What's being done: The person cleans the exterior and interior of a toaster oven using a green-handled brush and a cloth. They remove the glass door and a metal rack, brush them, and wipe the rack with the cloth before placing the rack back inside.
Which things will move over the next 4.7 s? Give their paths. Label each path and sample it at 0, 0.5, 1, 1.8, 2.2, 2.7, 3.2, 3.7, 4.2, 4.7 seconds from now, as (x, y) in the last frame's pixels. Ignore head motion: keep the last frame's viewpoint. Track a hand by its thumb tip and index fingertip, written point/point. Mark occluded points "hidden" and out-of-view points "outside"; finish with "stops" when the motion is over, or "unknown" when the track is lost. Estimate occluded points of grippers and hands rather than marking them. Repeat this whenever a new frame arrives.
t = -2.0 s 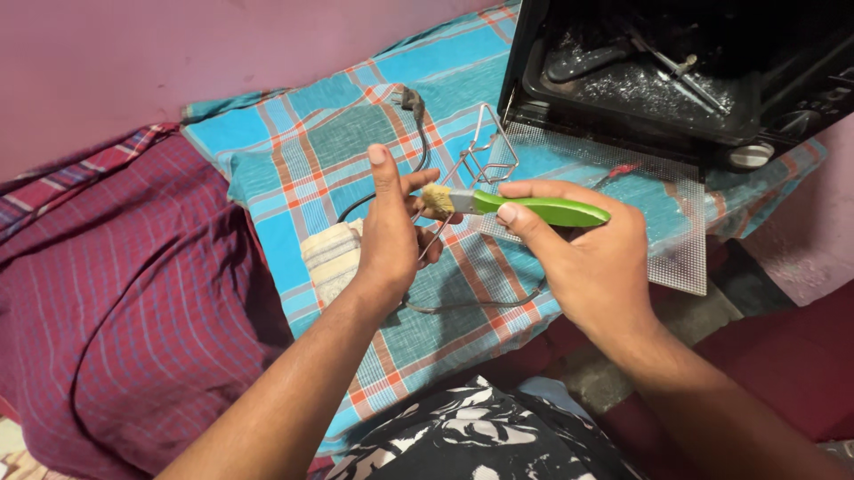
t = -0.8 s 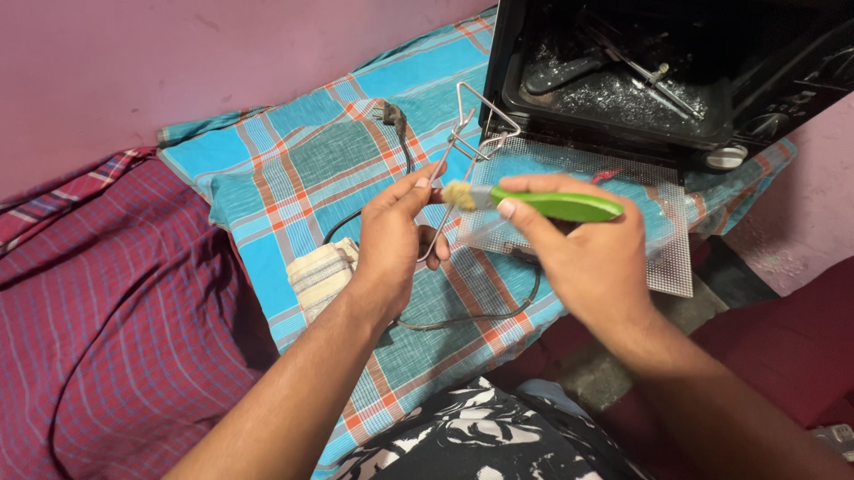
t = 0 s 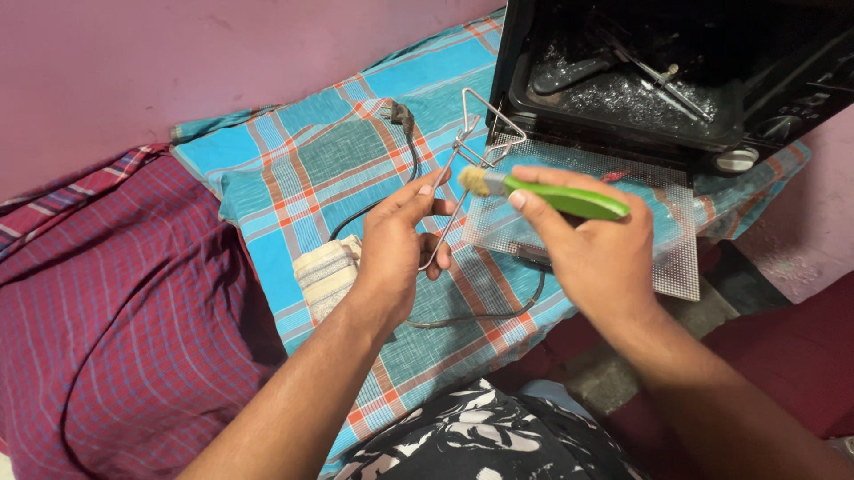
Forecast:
green-handled brush: (544, 195) (539, 210) (536, 217) (549, 217) (550, 219) (538, 206) (533, 220) (532, 238) (524, 227) (524, 240)
bent metal wire tray handle: (462, 165) (459, 170) (460, 173) (463, 155) (440, 153) (442, 165) (436, 143) (434, 156) (427, 146) (426, 128)
left hand: (426, 191)/(446, 174) (423, 193)/(443, 173) (424, 196)/(445, 175) (446, 184)/(461, 166) (424, 169)/(440, 167) (424, 166)/(453, 163) (419, 146)/(448, 140) (415, 157)/(443, 152) (408, 147)/(435, 139) (409, 131)/(435, 122)
right hand: (519, 195)/(518, 171) (513, 218)/(510, 193) (514, 229)/(506, 200) (522, 224)/(522, 191) (534, 219)/(523, 200) (512, 213)/(508, 182) (507, 231)/(500, 201) (504, 247)/(496, 216) (497, 240)/(487, 211) (495, 255)/(486, 230)

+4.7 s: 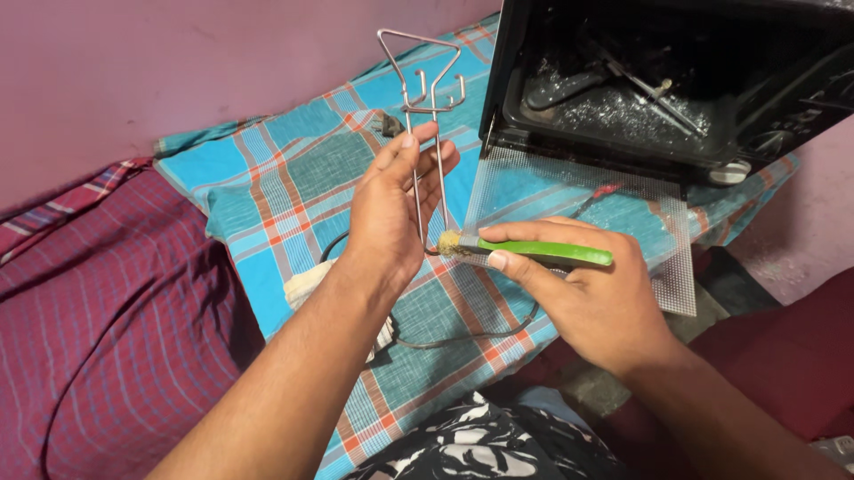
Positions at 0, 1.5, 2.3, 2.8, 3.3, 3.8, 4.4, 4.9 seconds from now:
green-handled brush: (527, 248) (536, 220) (539, 216) (543, 208) (543, 226) (547, 226) (548, 235) (552, 224)
bent metal wire tray handle: (424, 136) (411, 95) (404, 105) (416, 128) (402, 149) stops
left hand: (408, 139)/(434, 129) (391, 102)/(408, 86) (393, 106)/(418, 107) (410, 123)/(429, 130) (389, 143)/(408, 148) stops
right hand: (499, 264)/(489, 239) (506, 234)/(497, 209) (507, 230)/(499, 200) (510, 219)/(505, 185) (517, 233)/(502, 204) (526, 230)/(507, 208) (520, 246)/(503, 218) (533, 227)/(517, 205)

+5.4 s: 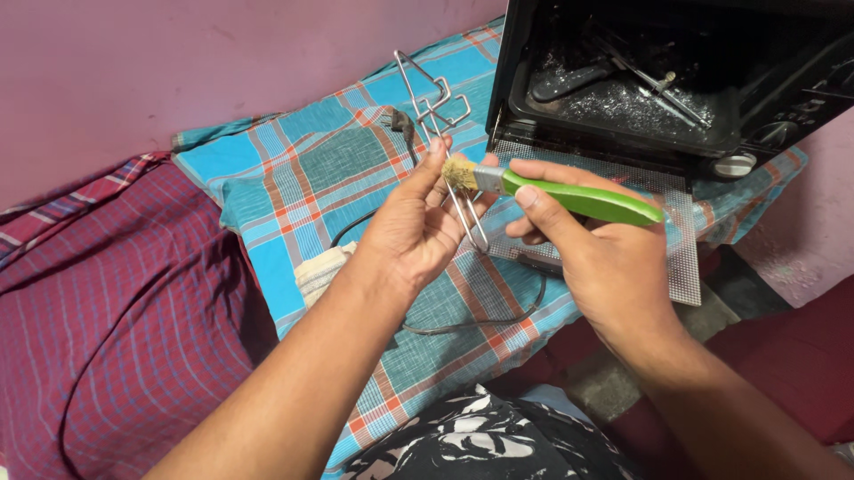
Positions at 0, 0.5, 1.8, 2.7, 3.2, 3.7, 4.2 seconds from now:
green-handled brush: (552, 193) (546, 224) (554, 180) (559, 164) (544, 188) (554, 174) (571, 212)
bent metal wire tray handle: (440, 143) (413, 139) (442, 140) (450, 146) (438, 135) (451, 141) (443, 113)
left hand: (437, 143)/(453, 149) (400, 134)/(418, 144) (427, 148)/(456, 150) (432, 148)/(465, 149) (412, 127)/(457, 128) (432, 136)/(474, 134) (428, 109)/(454, 102)
right hand: (526, 194)/(517, 167) (515, 231)/(501, 202) (533, 181)/(520, 154) (525, 174)/(522, 136) (511, 203)/(501, 165) (523, 185)/(517, 149) (540, 220)/(526, 191)

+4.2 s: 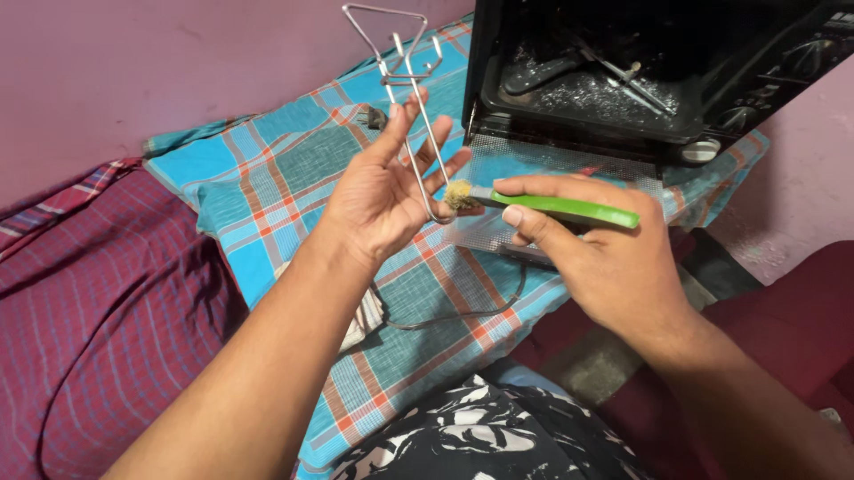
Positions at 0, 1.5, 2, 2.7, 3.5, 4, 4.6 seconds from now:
green-handled brush: (542, 204) (580, 187) (574, 232) (531, 275) (524, 230) (543, 232) (535, 214)
bent metal wire tray handle: (411, 109) (421, 104) (402, 127) (416, 159) (434, 173) (403, 165) (437, 160)
left hand: (395, 107)/(422, 98) (410, 100)/(427, 101) (394, 117)/(406, 132) (410, 152)/(425, 161) (441, 155)/(443, 163) (409, 149)/(415, 158) (396, 130)/(463, 138)
right hand: (512, 213)/(497, 185) (549, 200)/(536, 167) (540, 241)/(529, 204) (496, 281)/(489, 238) (498, 242)/(482, 201) (520, 247)/(503, 211) (513, 227)/(497, 196)

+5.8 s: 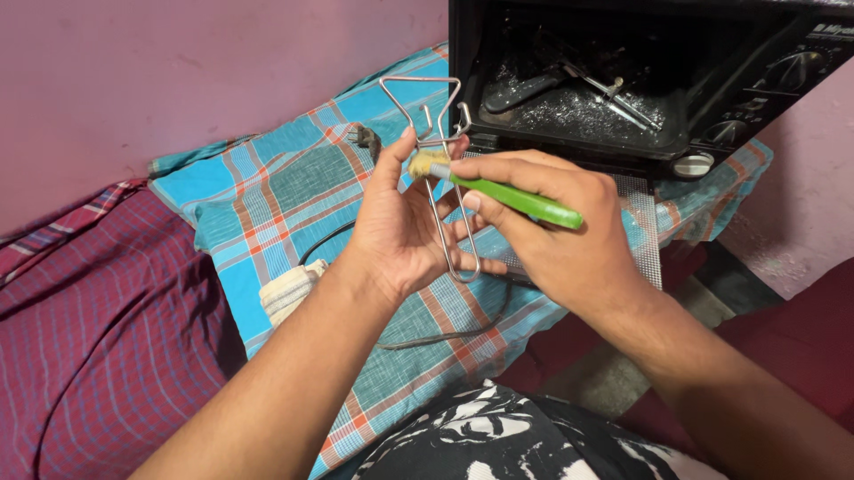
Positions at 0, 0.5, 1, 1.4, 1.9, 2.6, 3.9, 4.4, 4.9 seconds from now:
green-handled brush: (496, 191) (523, 208) (515, 171) (507, 183) (500, 190) (523, 161) (521, 205) (535, 196) (553, 174)
bent metal wire tray handle: (436, 171) (424, 155) (440, 155) (434, 156) (430, 167) (437, 167) (368, 147) (377, 160) (413, 180)
left hand: (406, 128)/(466, 144) (390, 117)/(451, 127) (396, 111)/(475, 126) (396, 113)/(465, 127) (392, 116)/(463, 141) (392, 123)/(460, 134) (326, 118)/(374, 123) (353, 120)/(379, 137) (397, 148)/(419, 169)
right hand: (477, 198)/(461, 163) (500, 216)/(481, 181) (491, 179)/(482, 142) (492, 192)/(472, 155) (484, 197)/(466, 162) (495, 175)/(486, 144) (493, 214)/(481, 193) (503, 202)/(496, 175) (523, 179)/(518, 148)

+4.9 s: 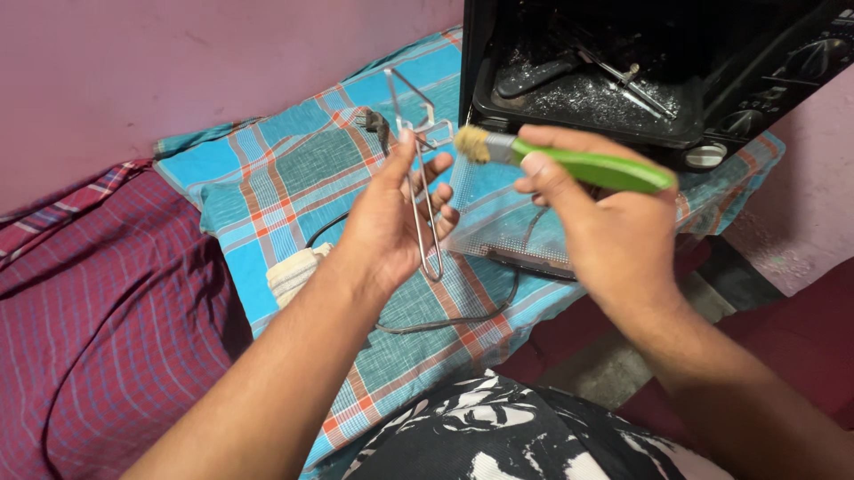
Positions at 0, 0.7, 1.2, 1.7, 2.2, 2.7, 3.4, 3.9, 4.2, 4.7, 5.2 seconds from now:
green-handled brush: (563, 160) (584, 135) (582, 137) (632, 127) (598, 145) (595, 146) (621, 134) (610, 125) (619, 122) (589, 138) (595, 146)
bent metal wire tray handle: (419, 165) (438, 179) (441, 178) (440, 190) (442, 202) (446, 217) (427, 214) (444, 207) (456, 186) (450, 187) (435, 187)
left hand: (404, 131)/(425, 154) (444, 168)/(439, 160) (458, 179)/(438, 156) (439, 169)/(456, 164) (418, 168)/(468, 173) (424, 179)/(477, 207) (401, 176)/(453, 193) (435, 165)/(470, 191) (449, 179)/(464, 179) (468, 222)/(451, 166) (450, 221)/(436, 168)
right hand: (533, 164)/(529, 132) (551, 126)/(544, 115) (552, 130)/(542, 128) (606, 112)/(595, 108) (562, 138)/(560, 118) (585, 142)/(557, 143) (580, 121)/(577, 101) (577, 117)/(572, 113) (586, 113)/(576, 108) (553, 150)/(546, 124) (556, 165)/(548, 143)

